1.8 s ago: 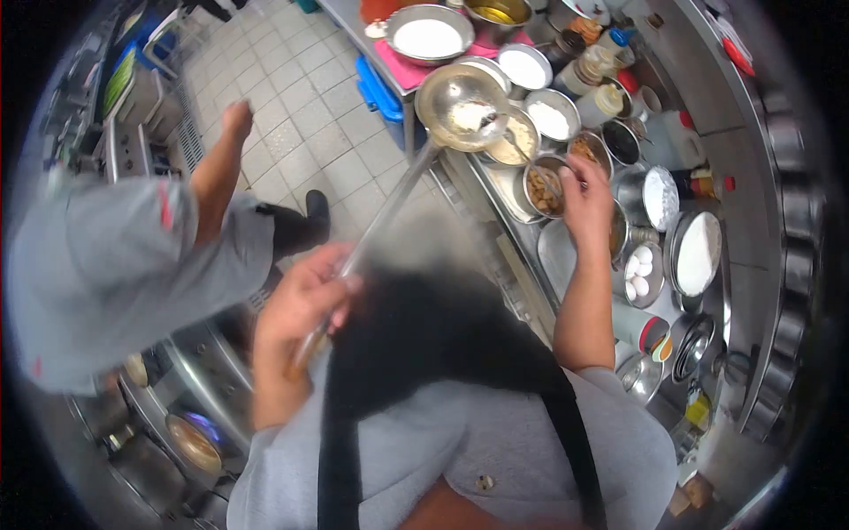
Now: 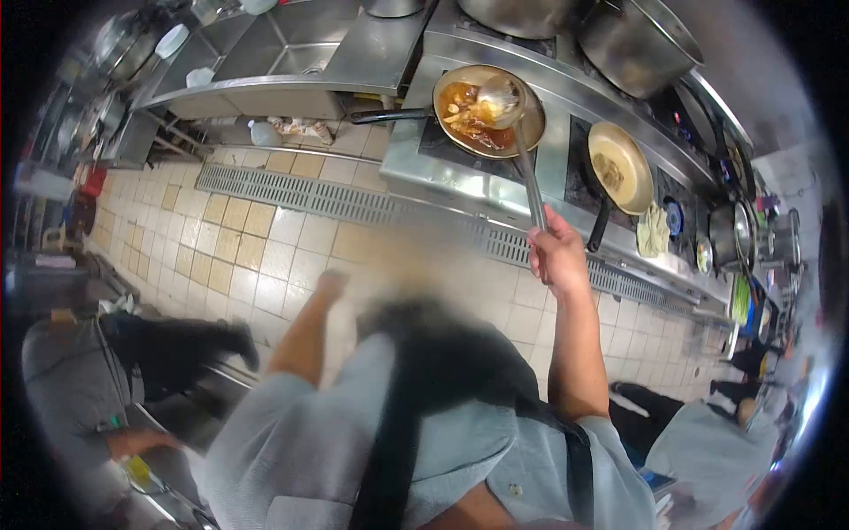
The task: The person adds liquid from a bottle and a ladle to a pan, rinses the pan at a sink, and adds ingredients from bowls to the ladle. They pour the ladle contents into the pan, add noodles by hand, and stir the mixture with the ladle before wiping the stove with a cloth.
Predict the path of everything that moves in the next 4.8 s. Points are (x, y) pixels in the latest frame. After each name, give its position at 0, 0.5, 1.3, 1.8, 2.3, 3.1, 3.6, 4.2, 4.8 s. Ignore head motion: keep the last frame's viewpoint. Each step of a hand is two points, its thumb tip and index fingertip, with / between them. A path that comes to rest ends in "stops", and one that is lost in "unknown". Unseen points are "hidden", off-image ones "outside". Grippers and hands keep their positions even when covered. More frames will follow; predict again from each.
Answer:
long-handled steel ladle: (523, 159) (532, 152) (549, 175) (554, 148) (557, 170) (556, 163) (575, 169) (555, 170) (547, 150)
translucent squeeze bottle with tan cap: outside outside outside outside outside outside outside outside (387, 204)
left hand: (351, 277)/(346, 281) (386, 379)/(385, 376) (418, 443)/(416, 439) (472, 456)/(473, 454) outside outside outside outside (410, 202)/(368, 189)
right hand: (533, 227)/(537, 202) (549, 215)/(547, 188) (575, 193)/(573, 196) (567, 186)/(562, 162) (576, 169)/(578, 176) (574, 205)/(568, 168) (581, 208)/(578, 175) (579, 202)/(569, 176) (586, 186)/(573, 173)

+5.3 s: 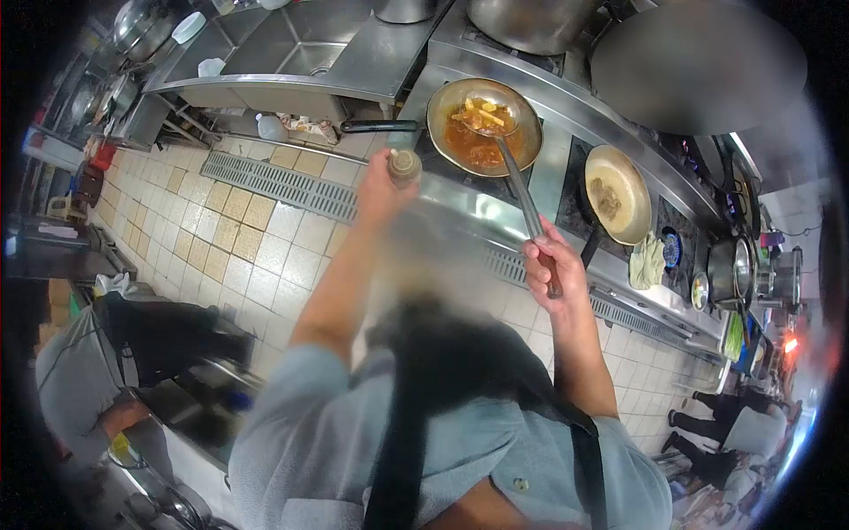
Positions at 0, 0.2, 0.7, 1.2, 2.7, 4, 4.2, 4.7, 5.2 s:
long-handled steel ladle: (512, 170) (511, 169) (506, 168) (503, 169) (526, 176) (533, 164) (507, 178) (537, 192) (551, 200)
translucent squeeze bottle with tan cap: (402, 168) (403, 167) (406, 165) (404, 166) (450, 177) (426, 192) (414, 204) (346, 269) (354, 447)
left hand: (418, 176)/(390, 149) (417, 178)/(391, 148) (417, 176)/(392, 147) (417, 179)/(391, 149) (454, 193)/(431, 178) (431, 213)/(417, 189) (422, 220)/(410, 199) (360, 272)/(343, 253) (362, 422)/(330, 427)
right hand: (547, 236)/(537, 212) (545, 236)/(536, 211) (544, 236)/(531, 210) (545, 239)/(533, 211) (539, 265)/(547, 229) (529, 248)/(546, 215) (526, 240)/(530, 215) (555, 256)/(558, 220) (573, 231)/(564, 203)

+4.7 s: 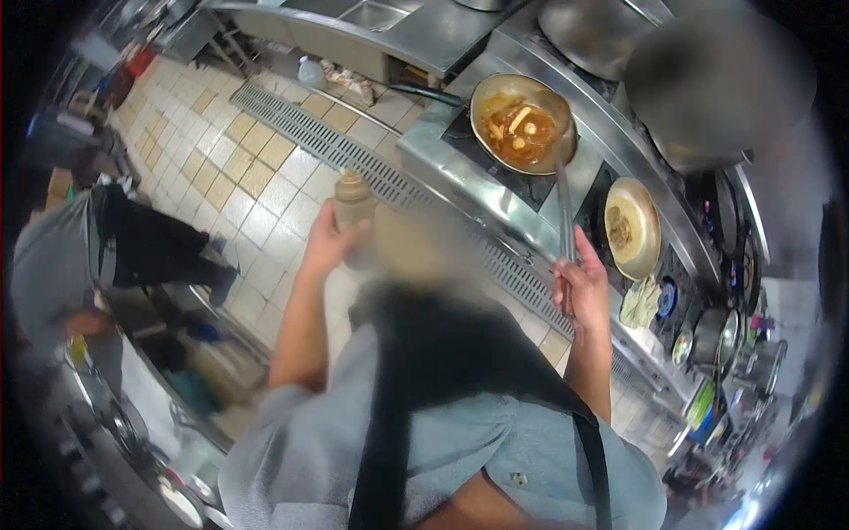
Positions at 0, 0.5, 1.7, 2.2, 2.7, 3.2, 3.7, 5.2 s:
long-handled steel ladle: (561, 192) (570, 199) (573, 223) (583, 219) (551, 200) (568, 185) (661, 242) (674, 290)
translucent squeeze bottle with tan cap: (354, 212) (309, 397) outside outside hidden hidden hidden hidden
pale yellow cloth: (639, 302) (639, 302) (639, 302) (639, 302) (639, 302) (639, 302) (639, 302) (653, 276)
left hand: (366, 221)/(354, 199) (324, 375)/(290, 372) outside outside (347, 426)/(337, 421) (301, 358)/(295, 351) (319, 328)/(316, 319) (405, 383)/(402, 377)
right hand: (563, 257)/(573, 225) (584, 242)/(581, 214) (556, 292)/(574, 255) (562, 276)/(584, 247) (569, 222)/(567, 221) (559, 270)/(580, 241) (636, 310)/(646, 290) (664, 280)/(668, 269)

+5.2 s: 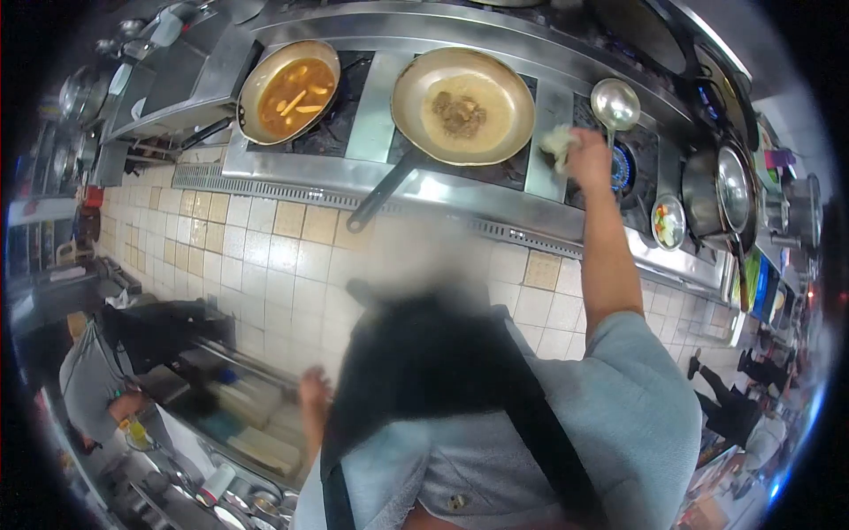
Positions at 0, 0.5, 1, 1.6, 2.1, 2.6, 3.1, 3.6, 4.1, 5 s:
pale yellow cloth: (558, 146) (556, 90) (534, 200) (400, 26) (405, 62) (339, 164) (247, 154) (228, 126) (242, 82) (235, 71)
left hand: (320, 369)/(321, 364) (317, 406)/(315, 398) (281, 372)/(281, 366) (229, 327)/(233, 326) (258, 369)/(257, 364) (188, 311)/(192, 311) (213, 313)/(211, 305) (174, 262)/(176, 257) (152, 238)/(156, 239) (149, 195)/(153, 197)
right hand: (572, 144)/(573, 126) (547, 109)/(548, 88) (532, 212)/(535, 202) (400, 18)/(406, 11) (398, 78)/(400, 66) (326, 173)/(343, 161) (242, 162)/(251, 140) (230, 137)/(229, 123) (232, 86)/(249, 73) (232, 86)/(239, 72)

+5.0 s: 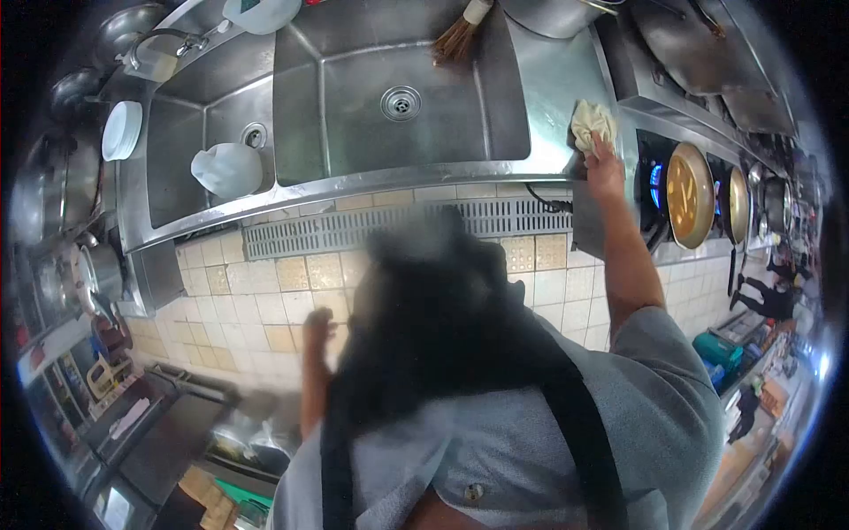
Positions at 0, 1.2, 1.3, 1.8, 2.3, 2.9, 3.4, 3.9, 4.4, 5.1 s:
long-handled steel ladle: (751, 209) (751, 209) (751, 209) (751, 209) (751, 209) (751, 209) (751, 209) (751, 209) (751, 214) (745, 230)
pale yellow cloth: (592, 127) (594, 99) stops
frying pan with meat in pale broth: (738, 205) (738, 205) (738, 205) (738, 205) (738, 205) (738, 210) (749, 225) (738, 209) (737, 207) (745, 218)
left hand: (324, 307)/(327, 306) (389, 214)/(389, 205) (443, 216)/(441, 205) (663, 281)/(669, 275) (695, 330)/(698, 319) (722, 263)/(717, 265) (734, 277)/(731, 275) (720, 271)/(716, 268) (722, 266)/(713, 263) (722, 287)/(716, 281)
right hand: (583, 148)/(587, 128) (535, 303)/(538, 305) (536, 334)/(531, 350) (503, 378)/(500, 379) (506, 406)/(505, 407) (637, 383)/(633, 381) (653, 366)/(654, 362) (732, 290)/(730, 287) (749, 250)/(745, 248) (751, 278)/(751, 262)

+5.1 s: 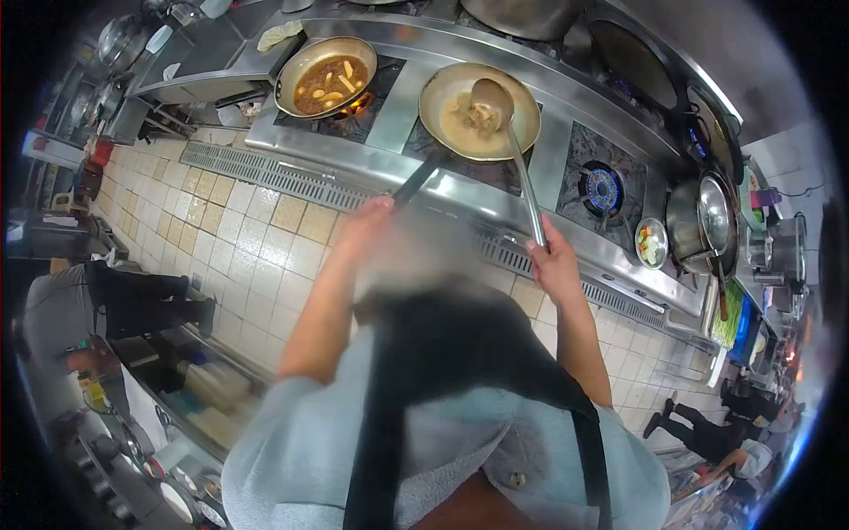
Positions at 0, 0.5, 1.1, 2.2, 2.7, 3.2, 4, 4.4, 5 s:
long-handled steel ladle: (517, 156) (527, 134) outside outside (557, 113) (492, 177) (517, 149) (495, 159) (478, 148)
left hand: (386, 200)/(393, 200) (375, 213)/(380, 205) (333, 321)/(329, 313) (343, 339)/(336, 323) (327, 280)/(326, 275) (327, 312)/(328, 315) (369, 345)/(368, 346) (362, 339)/(356, 335) (321, 310)/(322, 313)
right hand: (529, 242)/(539, 216) (528, 246)/(546, 215) outside outside (593, 160)/(575, 145) (510, 272)/(518, 233) (547, 235)/(550, 198) (514, 240)/(520, 208) (476, 237)/(493, 208)

